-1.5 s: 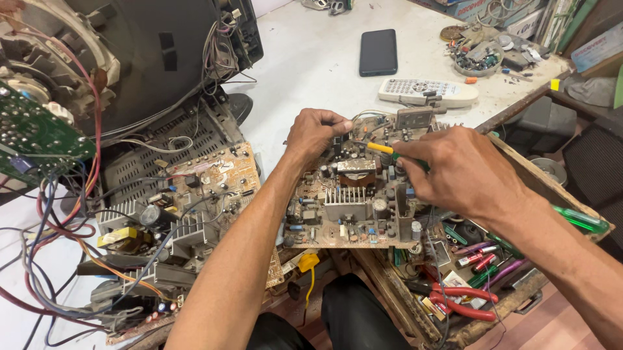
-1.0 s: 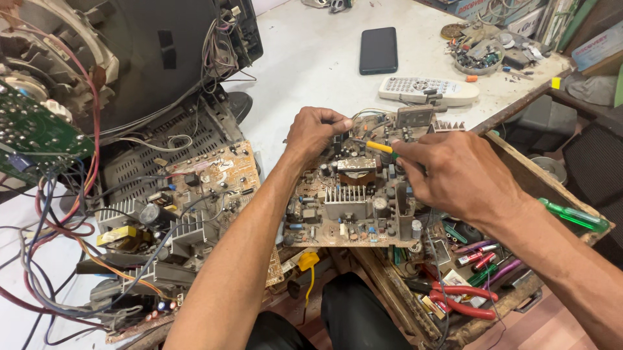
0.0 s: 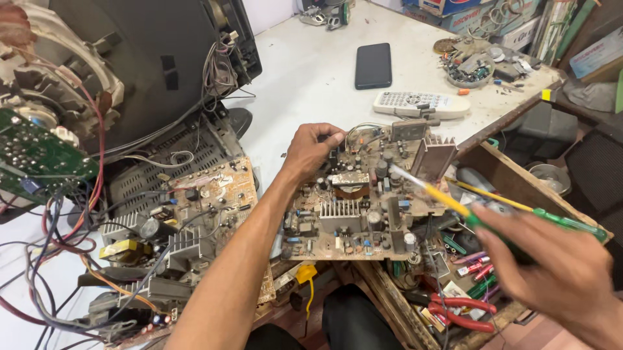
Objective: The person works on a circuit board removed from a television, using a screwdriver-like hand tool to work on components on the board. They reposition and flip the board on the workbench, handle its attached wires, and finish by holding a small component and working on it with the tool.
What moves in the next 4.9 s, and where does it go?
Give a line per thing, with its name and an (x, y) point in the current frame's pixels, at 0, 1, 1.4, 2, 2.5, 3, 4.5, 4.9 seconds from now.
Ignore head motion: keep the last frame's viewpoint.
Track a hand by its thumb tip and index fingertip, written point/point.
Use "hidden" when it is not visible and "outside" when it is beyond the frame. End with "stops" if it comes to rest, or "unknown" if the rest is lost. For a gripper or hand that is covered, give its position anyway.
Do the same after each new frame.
dusty brown circuit board with tall heat sinks: (358, 192) (358, 189) (372, 184) (382, 179) (387, 178) (386, 178) (390, 190) (419, 213)
green-handled screwdriver with yellow shaft: (469, 217) (472, 259) stops
left hand: (343, 138)/(345, 139) (340, 151)/(348, 130) (339, 148)/(352, 123) (348, 146)/(358, 135) (351, 148)/(363, 136) (350, 147)/(363, 135) (349, 162)/(345, 135) (350, 209)/(343, 189)
right hand: (485, 231)/(483, 206) (395, 141)/(382, 119) (362, 143)/(351, 136) (366, 141)/(368, 131) (371, 141)/(373, 129) (371, 139)/(372, 133) (449, 197)/(456, 165) (507, 172)/(485, 148)

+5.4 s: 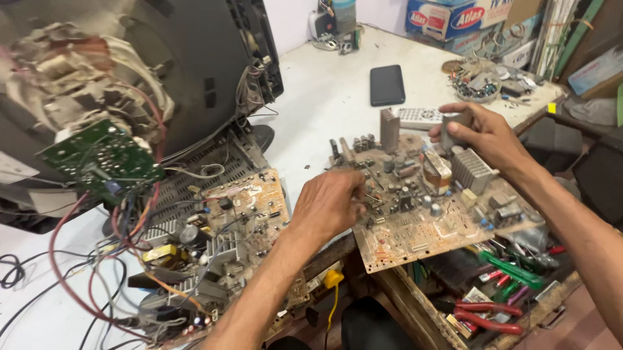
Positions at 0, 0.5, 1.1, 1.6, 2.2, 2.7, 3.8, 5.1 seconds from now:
green-handled screwdriver with yellow shaft: (483, 256) (483, 256) (483, 256) (483, 256) (479, 261) (555, 258) (431, 279) (416, 280)
left hand: (357, 211)/(355, 200) (365, 205)/(371, 204) (353, 199)/(372, 203) (368, 203)/(379, 202) (373, 199)/(378, 197) (384, 203)/(376, 197) (396, 193)/(394, 188) (393, 192)/(390, 192)
right hand: (451, 126)/(443, 112) (439, 127)/(431, 118) (431, 130)/(426, 126) (452, 128)/(458, 106) (492, 284)/(503, 269) (565, 263)/(563, 253) (463, 291)/(456, 255) (426, 287)/(434, 251)

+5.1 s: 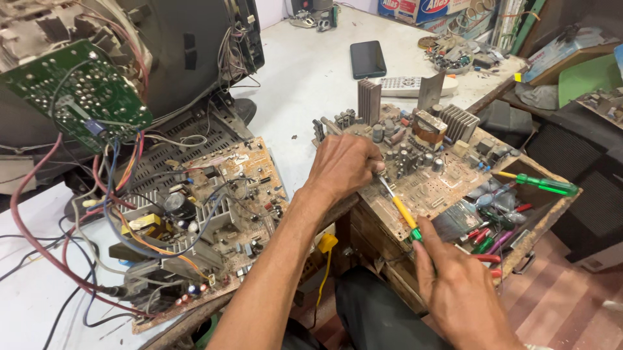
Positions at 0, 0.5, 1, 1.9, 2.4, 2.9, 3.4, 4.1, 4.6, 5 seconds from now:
green-handled screwdriver with yellow shaft: (415, 230) (430, 217) (433, 213) (415, 218) (407, 225) (409, 227) (400, 229) (410, 235) (409, 233) (410, 230)
left hand: (377, 165)/(374, 165) (376, 164)/(376, 164) (375, 164)/(375, 164) (374, 165)/(373, 164) (373, 164)/(373, 163) (374, 164)/(374, 163) (374, 164)/(375, 160) (372, 167)/(374, 163) (365, 172)/(371, 162) (366, 172)/(371, 162)
right hand: (415, 247)/(421, 214) (437, 230)/(435, 208) (437, 230)/(432, 202) (414, 240)/(411, 205) (401, 247)/(404, 204) (403, 231)/(399, 196) (399, 248)/(396, 213) (410, 253)/(405, 210) (405, 247)/(406, 216) (406, 242)/(406, 212)

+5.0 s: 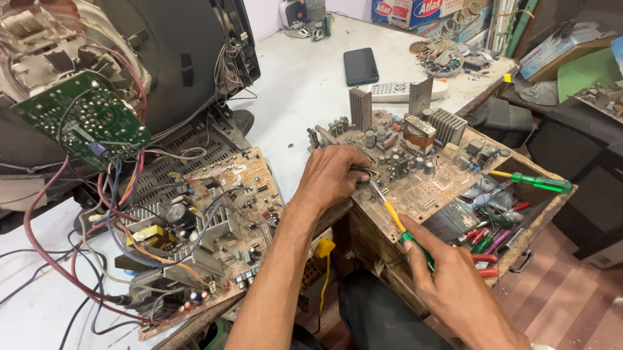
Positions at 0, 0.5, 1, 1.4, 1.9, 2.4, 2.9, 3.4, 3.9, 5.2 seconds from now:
right hand: (405, 244)/(404, 214) (408, 241)/(406, 212) (412, 233)/(400, 215) (407, 240)/(401, 212) (413, 241)/(405, 216) (420, 240)/(412, 214) (405, 240)/(399, 214) (413, 232)/(404, 209) (410, 229)/(401, 207) (398, 244)/(396, 218)

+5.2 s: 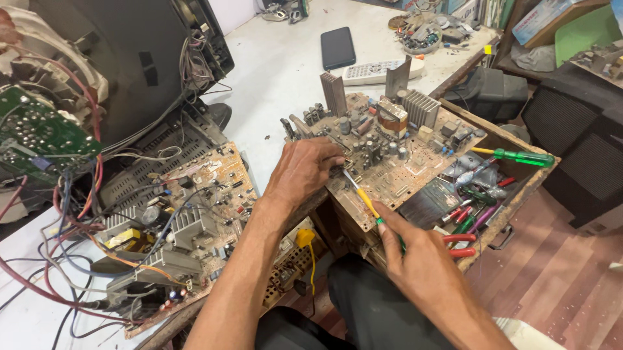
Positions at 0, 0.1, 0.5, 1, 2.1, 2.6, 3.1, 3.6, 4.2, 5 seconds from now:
left hand: (339, 160)/(342, 154) (338, 160)/(342, 154) (337, 159)/(340, 153) (338, 154)/(341, 152) (338, 155)/(341, 150) (334, 158)/(338, 152) (338, 176)/(337, 162) (335, 175)/(334, 163) (330, 166)/(326, 167) (327, 162)/(328, 164)
right hand: (379, 228)/(378, 201) (377, 228)/(375, 199) (378, 234)/(376, 206) (380, 235)/(379, 201) (376, 240)/(374, 204) (388, 222)/(386, 189) (393, 223)/(387, 201) (384, 229)/(378, 201) (387, 226)/(380, 205) (387, 227)/(380, 196)

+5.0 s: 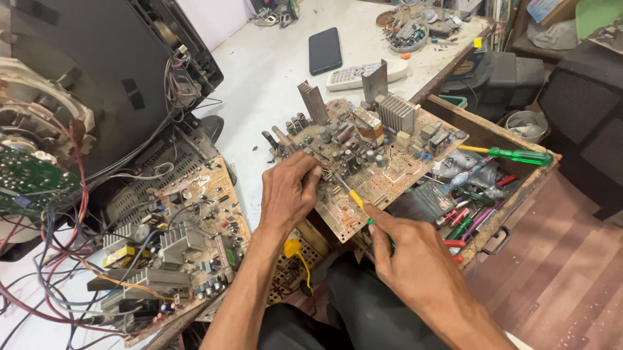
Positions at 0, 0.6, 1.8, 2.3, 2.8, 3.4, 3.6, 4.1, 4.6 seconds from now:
dusty brown circuit board with tall heat sinks: (361, 154) (363, 155) (373, 149) stops
green-handled screwdriver with yellow shaft: (370, 217) (375, 212) (390, 210) (398, 201) (393, 205) (388, 208) (387, 209) (388, 210) (380, 205)
left hand: (317, 169)/(319, 170) (316, 171)/(319, 167) (331, 167)/(330, 168) (332, 170)/(329, 167) (330, 170)/(331, 167) (330, 167)/(328, 167) (331, 167)/(329, 168) (329, 165)/(330, 169) (326, 163)/(328, 166)
right hand: (375, 233)/(368, 201) (379, 221)/(370, 200) (394, 224)/(394, 203) (403, 210)/(392, 187) (392, 213)/(383, 192) (386, 216)/(380, 194) (387, 215)/(383, 195) (388, 219)/(383, 200) (383, 222)/(373, 197)

